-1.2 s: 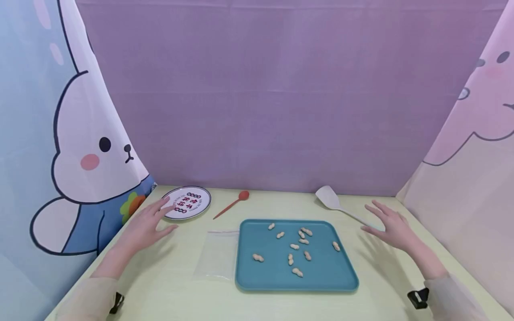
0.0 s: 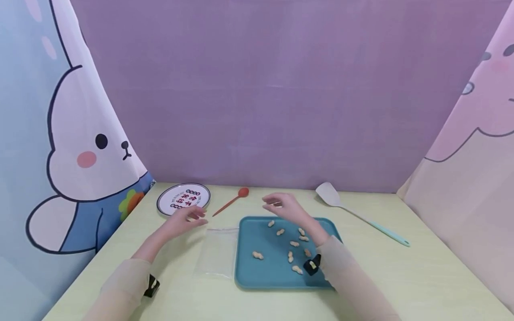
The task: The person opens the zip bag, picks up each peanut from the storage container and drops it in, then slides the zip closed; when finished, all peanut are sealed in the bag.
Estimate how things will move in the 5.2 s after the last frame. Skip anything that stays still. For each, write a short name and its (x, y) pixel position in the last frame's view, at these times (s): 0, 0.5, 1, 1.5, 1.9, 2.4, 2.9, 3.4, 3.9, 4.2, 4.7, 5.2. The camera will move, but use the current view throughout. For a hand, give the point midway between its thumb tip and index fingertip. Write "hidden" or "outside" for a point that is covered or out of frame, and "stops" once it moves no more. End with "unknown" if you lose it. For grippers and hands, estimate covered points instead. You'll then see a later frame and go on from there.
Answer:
clear plastic zip bag: (218, 252) (218, 252) (218, 255) (214, 247) (214, 238) (217, 228) (222, 225) (222, 224) (226, 219) (226, 218) stops
left hand: (204, 218) (211, 228) (208, 240) (210, 225) (212, 212) (217, 206) (224, 211) (223, 214) (216, 217) (216, 216) (221, 213) (217, 211)
right hand: (261, 204) (231, 218) (227, 228) (228, 224) (229, 220) (229, 217) (229, 216) (228, 215) (241, 209) (243, 208) (240, 209) (236, 207)

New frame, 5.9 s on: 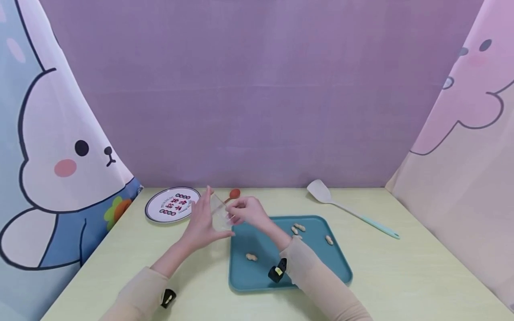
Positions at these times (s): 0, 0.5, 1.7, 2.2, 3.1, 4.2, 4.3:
clear plastic zip bag: (219, 218) (217, 220) (213, 223) (215, 225) (214, 228) (218, 228) (219, 229)
peanut in shell: (328, 240) (328, 240) (328, 240) (328, 240) (327, 241) (323, 227) (320, 222)
left hand: (219, 210) (219, 214) (218, 217) (219, 219) (218, 223) (223, 223) (224, 223)
right hand: (224, 210) (225, 215) (249, 214) (300, 218) (325, 240) (320, 228) (318, 223)

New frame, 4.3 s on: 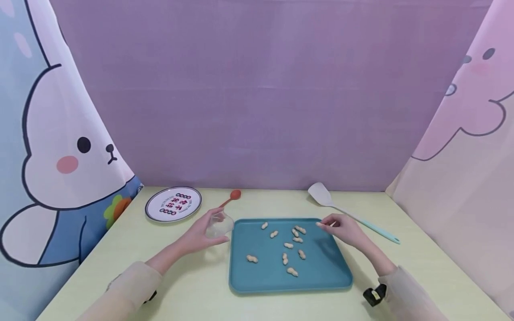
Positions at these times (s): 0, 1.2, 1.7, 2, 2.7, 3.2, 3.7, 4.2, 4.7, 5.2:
peanut in shell: (320, 225) (258, 210) (231, 216) (222, 218) hidden hidden hidden hidden hidden hidden
right hand: (318, 226) (255, 211) (232, 216) (226, 219) (232, 215) (264, 208) (292, 215) (299, 222) (300, 232) (301, 227)

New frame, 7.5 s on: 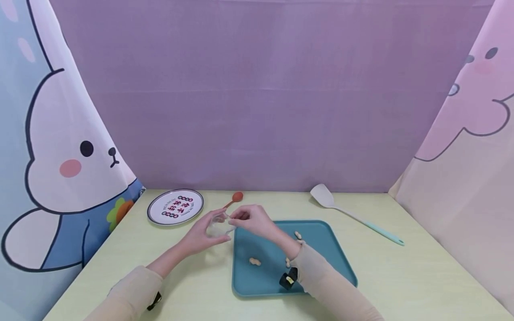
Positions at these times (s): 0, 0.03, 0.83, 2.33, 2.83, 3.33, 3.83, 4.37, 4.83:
peanut in shell: (298, 235) (298, 235) (298, 235) (297, 233) (297, 232) (296, 228) (284, 216) (256, 213) (231, 220)
right hand: (228, 221) (228, 221) (269, 214) (297, 234) (298, 234) (296, 229) (283, 217) (256, 214) (233, 220)

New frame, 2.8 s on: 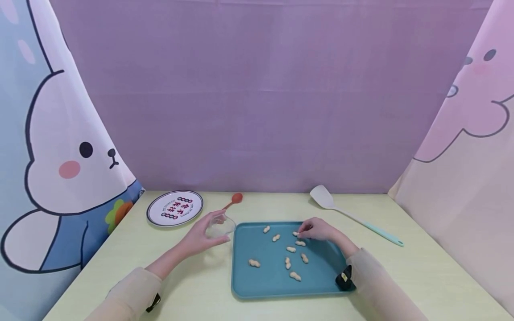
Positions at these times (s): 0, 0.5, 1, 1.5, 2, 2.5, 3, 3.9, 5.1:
peanut in shell: (296, 234) (296, 229) (284, 217) (256, 214) (231, 221) hidden hidden hidden hidden
right hand: (297, 236) (296, 230) (283, 219) (255, 215) (232, 221) (229, 223) (248, 220) (293, 225) (300, 244)

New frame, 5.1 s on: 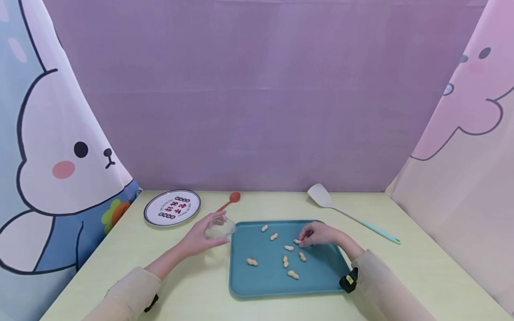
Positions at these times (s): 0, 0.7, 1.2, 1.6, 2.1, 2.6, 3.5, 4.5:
peanut in shell: (298, 242) (289, 230) (267, 219) (246, 216) (227, 222) hidden hidden hidden
right hand: (298, 243) (289, 231) (267, 220) (247, 217) (228, 222) (228, 222) (265, 226) (302, 249)

